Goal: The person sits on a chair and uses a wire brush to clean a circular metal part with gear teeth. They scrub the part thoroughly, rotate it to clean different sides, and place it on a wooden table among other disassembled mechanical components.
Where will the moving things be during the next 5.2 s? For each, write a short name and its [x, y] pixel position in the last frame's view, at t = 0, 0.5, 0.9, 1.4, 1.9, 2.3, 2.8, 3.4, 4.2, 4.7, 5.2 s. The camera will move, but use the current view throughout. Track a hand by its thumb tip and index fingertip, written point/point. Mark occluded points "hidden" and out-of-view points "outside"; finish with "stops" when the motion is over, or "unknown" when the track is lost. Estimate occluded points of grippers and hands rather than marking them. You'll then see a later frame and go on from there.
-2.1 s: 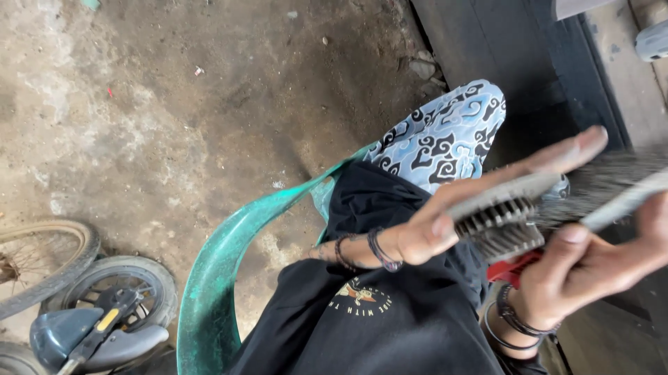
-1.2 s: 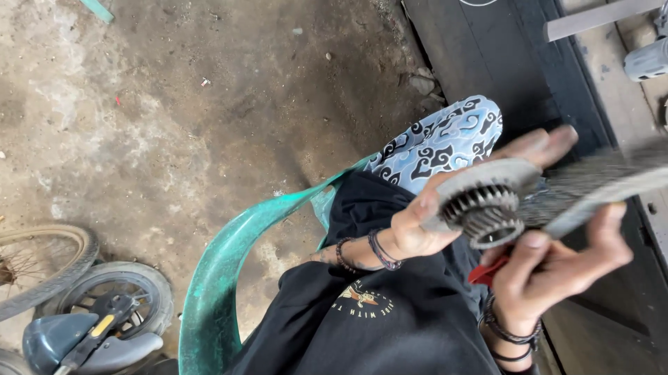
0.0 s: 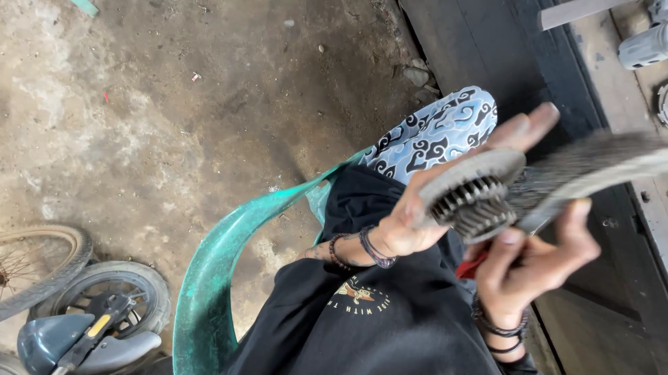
round metal gear with flange: [470, 196] [462, 183] [474, 193] [473, 188] [489, 190] [473, 188] [497, 185] [488, 179] [451, 191] [480, 201] [458, 185]
wire brush with red handle: [558, 187] [526, 198] [534, 196] [522, 194] [542, 195] [498, 214] [528, 208] [513, 218] [466, 259] [460, 238] [437, 238]
left hand: [408, 212]/[522, 143] [410, 177]/[513, 108] [411, 202]/[523, 136] [419, 190]/[515, 114] [444, 179]/[531, 123] [423, 165]/[515, 131] [451, 159]/[537, 134] [438, 157]/[505, 112] [433, 141]/[491, 132] [460, 165]/[493, 163] [431, 136]/[479, 148]
right hand: [519, 234]/[563, 211] [488, 235]/[517, 224] [493, 238]/[531, 219] [482, 240]/[523, 215] [500, 238]/[543, 212] [474, 253]/[511, 225] [503, 241]/[546, 216] [485, 249]/[526, 224] [487, 269]/[480, 255] [472, 256]/[474, 241] [458, 261]/[459, 253]

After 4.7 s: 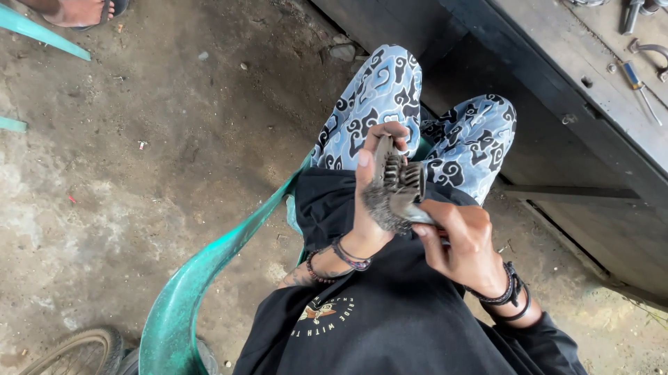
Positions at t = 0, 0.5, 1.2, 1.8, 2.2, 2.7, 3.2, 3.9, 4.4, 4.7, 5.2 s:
round metal gear with flange: [395, 175] [363, 170] [358, 179] [387, 158] [389, 181] [398, 211] [422, 224] [431, 216] [433, 243] [430, 250] [411, 216]
wire brush with red handle: [402, 211] [384, 220] [377, 228] [498, 164] [480, 166] [453, 218] [572, 220] [551, 250] [537, 138] [579, 212] [515, 168]
left hand: [357, 150]/[395, 131] [315, 136]/[370, 126] [306, 206]/[374, 93] [381, 175]/[379, 93] [413, 248]/[363, 133] [424, 269]/[390, 181] [455, 284]/[429, 205] [453, 273]/[453, 182] [437, 319]/[444, 217] [453, 319]/[454, 237] [433, 274]/[432, 181]
right hand: [419, 225]/[417, 208] [410, 234]/[410, 225] [400, 239]/[409, 228] [496, 192]/[502, 194] [474, 199]/[478, 188] [450, 245]/[460, 239] [521, 246]/[523, 210] [529, 240]/[483, 251] [507, 168]/[508, 177] [562, 234]/[590, 192] [476, 207]/[491, 207]

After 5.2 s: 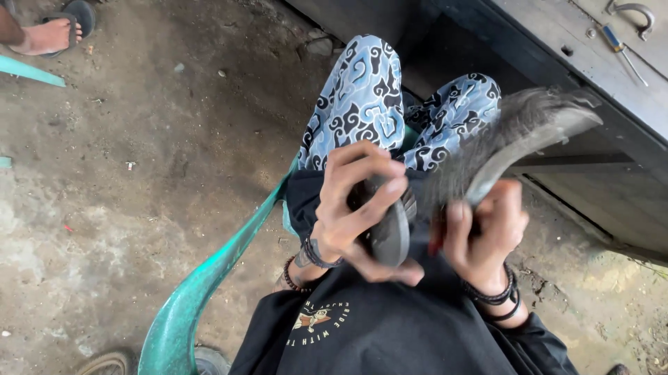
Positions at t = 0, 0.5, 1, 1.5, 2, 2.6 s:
round metal gear with flange: [388, 224] [365, 218] [264, 185] [298, 225] [292, 218] [301, 265]
wire brush with red handle: [496, 156] [541, 166] [452, 201] [449, 170] [443, 155] [437, 144]
left hand: [418, 280]/[404, 186] [331, 267]/[392, 159] [237, 223]/[256, 108] [322, 276]/[290, 146] [323, 276]/[286, 145] [307, 319]/[320, 191]
right hand: [460, 200]/[476, 197] [479, 186]/[472, 147] [411, 214]/[414, 185] [437, 180]/[448, 181] [442, 169]/[443, 163] [438, 214]/[465, 160]

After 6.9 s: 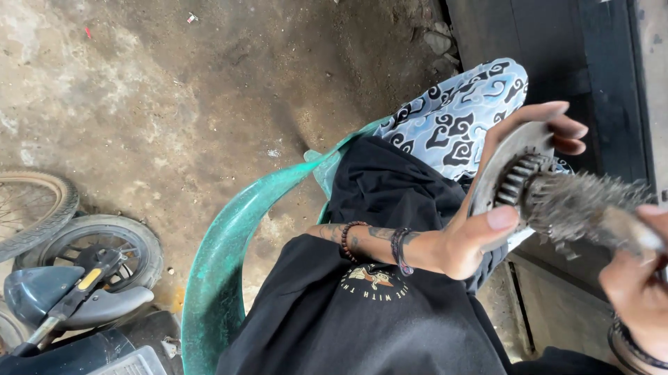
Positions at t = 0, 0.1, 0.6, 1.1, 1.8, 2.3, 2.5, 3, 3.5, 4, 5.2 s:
round metal gear with flange: [514, 179] [511, 181] [493, 167] [523, 179] [520, 176] [511, 171] [512, 166] [502, 153] [484, 154] [484, 183] [516, 161]
wire brush with red handle: [595, 211] [589, 213] [555, 220] [593, 215] [585, 239] [579, 195] [578, 234] [569, 196] [573, 165] [583, 161] [564, 207]
left hand: [503, 208]/[555, 112] [500, 212]/[537, 111] [476, 222]/[512, 90] [545, 246]/[570, 116] [540, 237]/[567, 117] [541, 208]/[569, 131] [538, 196]/[560, 104] [514, 205]/[542, 80] [509, 217]/[535, 78] [513, 230]/[553, 102] [542, 227]/[580, 64]

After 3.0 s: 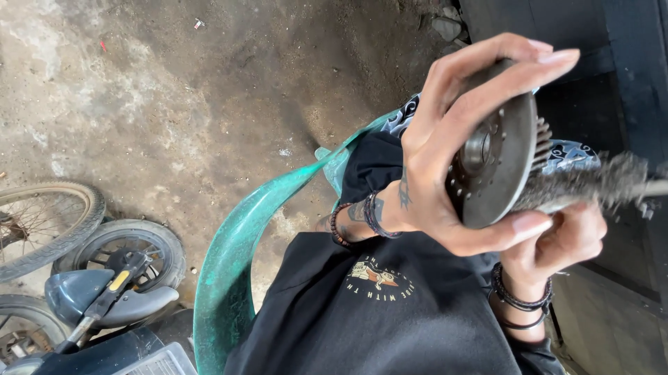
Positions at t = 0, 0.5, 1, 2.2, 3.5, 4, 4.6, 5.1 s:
round metal gear with flange: [496, 151] [475, 154] [475, 184] [511, 159] [558, 159] [577, 154] [641, 168] outside
wire brush with red handle: [584, 187] [586, 155] [597, 150] [578, 199] [584, 210] [558, 209] [660, 311] outside
left hand: [511, 205]/[535, 73] [503, 219]/[524, 73] [507, 233]/[543, 98] [540, 228]/[576, 53] [569, 242]/[586, 78] [594, 139]/[599, 105] outside/[638, 155] outside
right hand: [552, 204]/[556, 221] [547, 195]/[555, 189] [554, 186]/[553, 177] [532, 224]/[537, 207] [543, 227]/[538, 239] [564, 229]/[549, 228] [656, 311]/[648, 309] outside/[666, 313]

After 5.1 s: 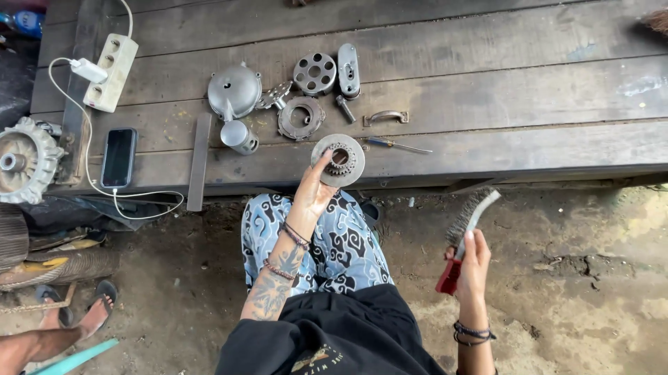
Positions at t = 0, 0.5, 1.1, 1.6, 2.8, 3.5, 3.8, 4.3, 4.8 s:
round metal gear with flange: [338, 159] [321, 138] [337, 149] [330, 149] [338, 156] [336, 167] stops
wire brush with red handle: [464, 235] [429, 183] [430, 170] [427, 165] [351, 155] [346, 160] [343, 170] [349, 157] [341, 150]
left hand: [327, 147]/[329, 150] [323, 156]/[324, 130] [337, 160]/[343, 140] [326, 154]/[315, 134] [333, 168]/[320, 147] [328, 176]/[320, 155] stops
right hand: [466, 233]/[459, 237] [413, 195]/[431, 178] [427, 196]/[435, 174] [422, 195]/[432, 171] [356, 193]/[355, 173] [356, 194]/[354, 177] [355, 202]/[352, 184] [361, 190]/[359, 171] [358, 193]/[354, 175]

